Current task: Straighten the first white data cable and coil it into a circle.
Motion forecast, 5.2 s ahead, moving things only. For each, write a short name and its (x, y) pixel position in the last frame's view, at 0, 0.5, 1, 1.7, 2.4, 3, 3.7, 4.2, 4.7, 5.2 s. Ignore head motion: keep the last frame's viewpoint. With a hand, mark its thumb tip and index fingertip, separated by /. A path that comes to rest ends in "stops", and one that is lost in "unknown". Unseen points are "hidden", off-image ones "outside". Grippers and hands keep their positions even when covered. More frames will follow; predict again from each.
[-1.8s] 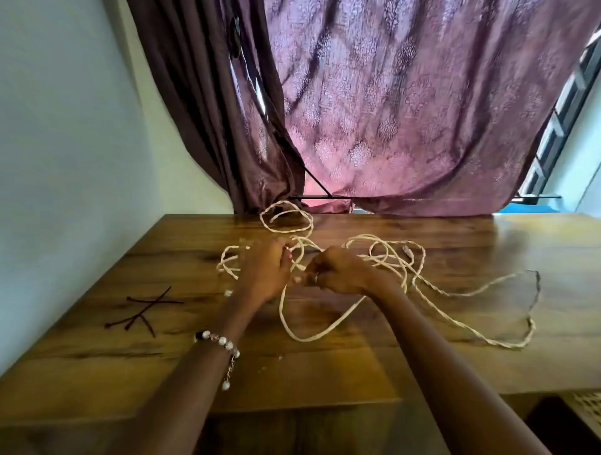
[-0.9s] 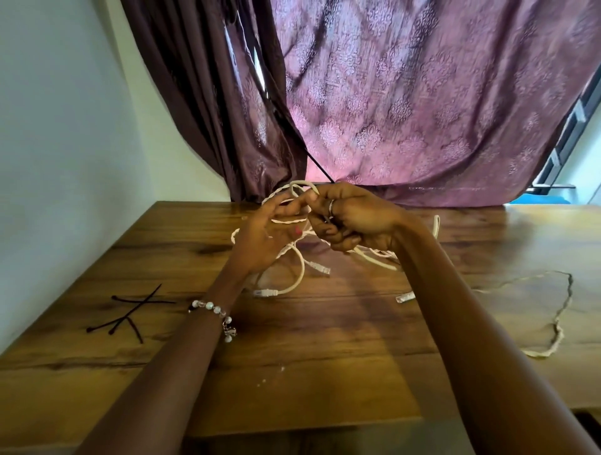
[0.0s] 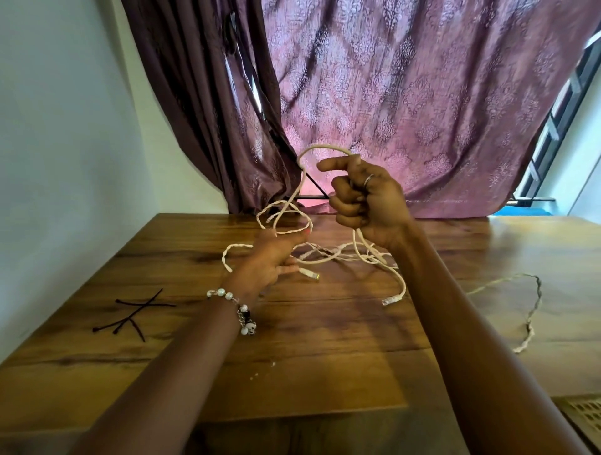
smooth white data cable: (319, 148) (320, 174) (348, 255) (324, 280) (341, 265) (334, 269) (306, 278) (316, 157) (289, 273) (285, 280)
left hand: (312, 229)/(296, 233) (255, 204)/(264, 206) (253, 229)/(251, 222) (279, 200)/(277, 195) (342, 225)/(331, 211) (256, 199)/(267, 184) (278, 173)/(286, 187) (276, 199)/(283, 212) (228, 187)/(234, 170) (251, 204)/(257, 210)
right hand: (344, 162)/(320, 171) (379, 213)/(369, 215) (394, 261)/(408, 256) (386, 200)/(376, 201) (387, 167)/(400, 162) (369, 151)/(377, 174) (301, 198)/(290, 189) (353, 179)/(348, 173) (301, 233)/(297, 217) (266, 240)/(257, 233)

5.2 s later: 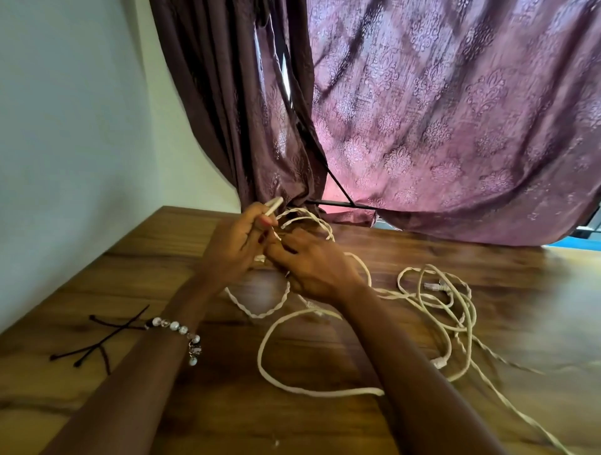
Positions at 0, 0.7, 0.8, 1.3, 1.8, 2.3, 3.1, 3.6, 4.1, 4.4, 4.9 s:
smooth white data cable: (300, 313) (301, 276) (298, 276) (272, 207) (265, 245) (284, 222) (290, 206) (276, 203) (283, 205) (276, 204) (270, 226)
left hand: (267, 212)/(274, 220) (275, 214)/(279, 242) (270, 213)/(278, 236) (200, 180)/(214, 192) (217, 189)/(237, 189) (213, 191)/(227, 205) (236, 195)/(250, 216) (237, 195)/(251, 213) (247, 192)/(250, 210) (206, 183)/(225, 197) (255, 192)/(265, 182)
right hand: (281, 260)/(271, 248) (325, 221)/(328, 217) (327, 222)/(329, 215) (321, 241)/(305, 220) (290, 253)/(277, 257) (341, 260)/(334, 255) (357, 240)/(343, 235) (289, 222)/(289, 206) (338, 239)/(313, 197) (335, 238)/(324, 198) (292, 236)/(290, 232)

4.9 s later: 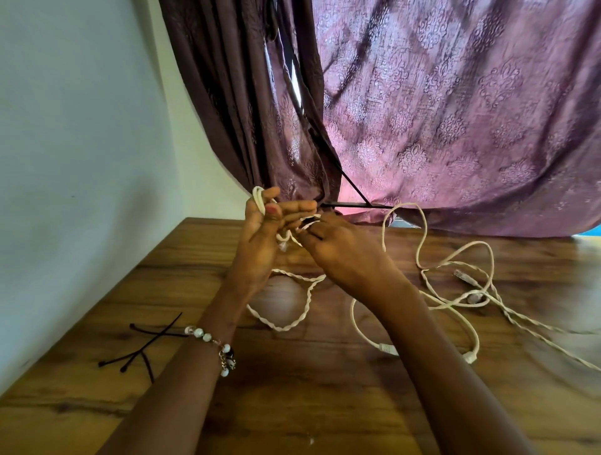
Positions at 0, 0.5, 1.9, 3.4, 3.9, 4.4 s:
smooth white data cable: (291, 233) (309, 244) (314, 227) (328, 262) (289, 196) (282, 199)
left hand: (275, 200)/(284, 191) (278, 204)/(289, 197) (289, 230)/(302, 228) (309, 222)/(306, 257) (234, 198)/(235, 225) (214, 199)/(239, 216)
right hand: (313, 241)/(310, 237) (333, 263)/(322, 236) (378, 205)/(357, 182) (331, 237)/(325, 227) (356, 248)/(350, 239) (378, 229)/(373, 215)

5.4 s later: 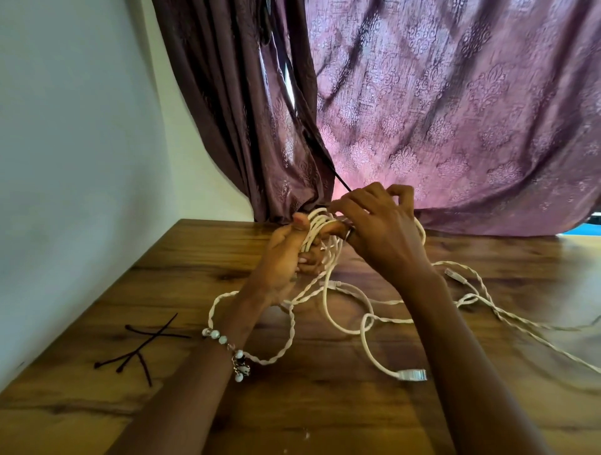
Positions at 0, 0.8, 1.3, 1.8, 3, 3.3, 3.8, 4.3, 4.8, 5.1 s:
smooth white data cable: (324, 239) (315, 247) (299, 229) (271, 206) (275, 191) (275, 197) (271, 195) (287, 217) (272, 154) (246, 146)
left hand: (311, 212)/(329, 243) (300, 214)/(322, 237) (263, 208)/(266, 228) (232, 203)/(251, 216) (221, 197)/(236, 214) (223, 196)/(238, 211) (231, 190)/(247, 212) (239, 185)/(252, 212) (211, 109)/(224, 134) (227, 69)/(250, 91)
right hand: (326, 221)/(335, 210) (339, 237)/(325, 219) (337, 236)/(342, 220) (277, 267)/(277, 241) (387, 222)/(372, 198) (378, 224)/(358, 195) (388, 190)/(368, 167) (318, 186)/(320, 193) (320, 212)/(330, 172) (309, 215)/(294, 201)

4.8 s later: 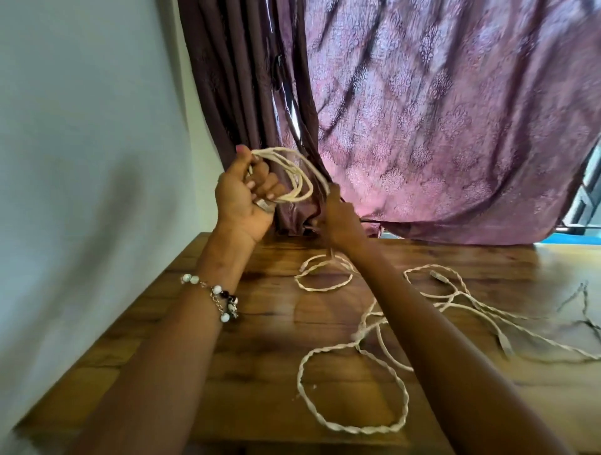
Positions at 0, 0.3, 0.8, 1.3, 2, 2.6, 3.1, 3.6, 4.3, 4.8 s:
smooth white data cable: (286, 176) (271, 172) (313, 204) (302, 226) (294, 230) (269, 209) (287, 218) (280, 230) (322, 246) (309, 247)
twisted white data cable: (358, 341) (358, 341) (358, 341) (358, 341) (354, 276) (384, 274) (361, 264) stops
left hand: (247, 147)/(257, 164) (260, 124)/(275, 137) (306, 171)/(325, 188) (289, 201)/(299, 217) (266, 212)/(262, 223) (241, 184)/(253, 200) (262, 197)/(275, 211) (251, 211)/(259, 218) (317, 226)/(334, 241) (299, 224)/(302, 238)
right hand: (322, 220)/(329, 190) (314, 218)/(303, 209) (318, 183)/(323, 170) (377, 198)/(365, 195) (351, 221)/(344, 210) (389, 226)/(382, 221) (334, 235)/(312, 204) (320, 265)/(317, 260) (341, 214)/(334, 228) (353, 209)/(355, 233)

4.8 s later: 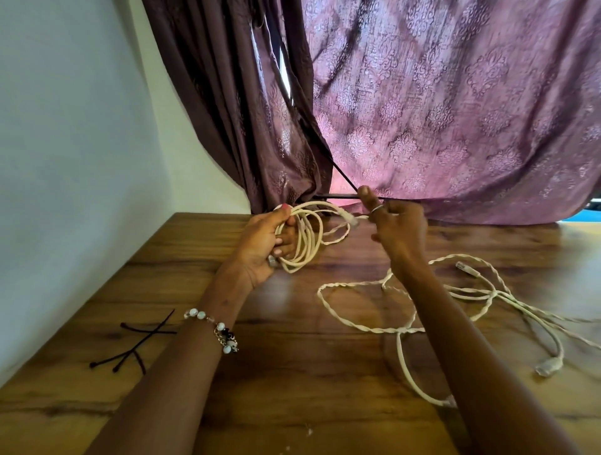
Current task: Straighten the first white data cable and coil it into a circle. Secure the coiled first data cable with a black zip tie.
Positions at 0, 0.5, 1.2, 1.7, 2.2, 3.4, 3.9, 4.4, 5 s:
smooth white data cable: (302, 236) (313, 246) (315, 253) (318, 251) (311, 257) (216, 298) (219, 307) (227, 304) (241, 294)
black zip tie: (148, 330) (148, 330) (148, 330) (148, 330) (148, 330) (148, 330) (148, 330) (147, 333) (164, 273)
left hand: (289, 207)/(293, 225) (300, 211)/(308, 232) (300, 208)/(313, 244) (305, 198)/(308, 234) (287, 203)/(296, 240) (175, 236)/(185, 259) (148, 326)/(139, 334) (148, 316)/(126, 333) (169, 276)/(171, 268)
right hand: (360, 187)/(361, 219) (313, 235)/(311, 215) (326, 207)/(314, 221) (323, 213)/(315, 229) (317, 224)/(323, 239) (222, 245)/(224, 260) (224, 257)/(231, 271) (232, 256)/(241, 268) (246, 245)/(253, 259)

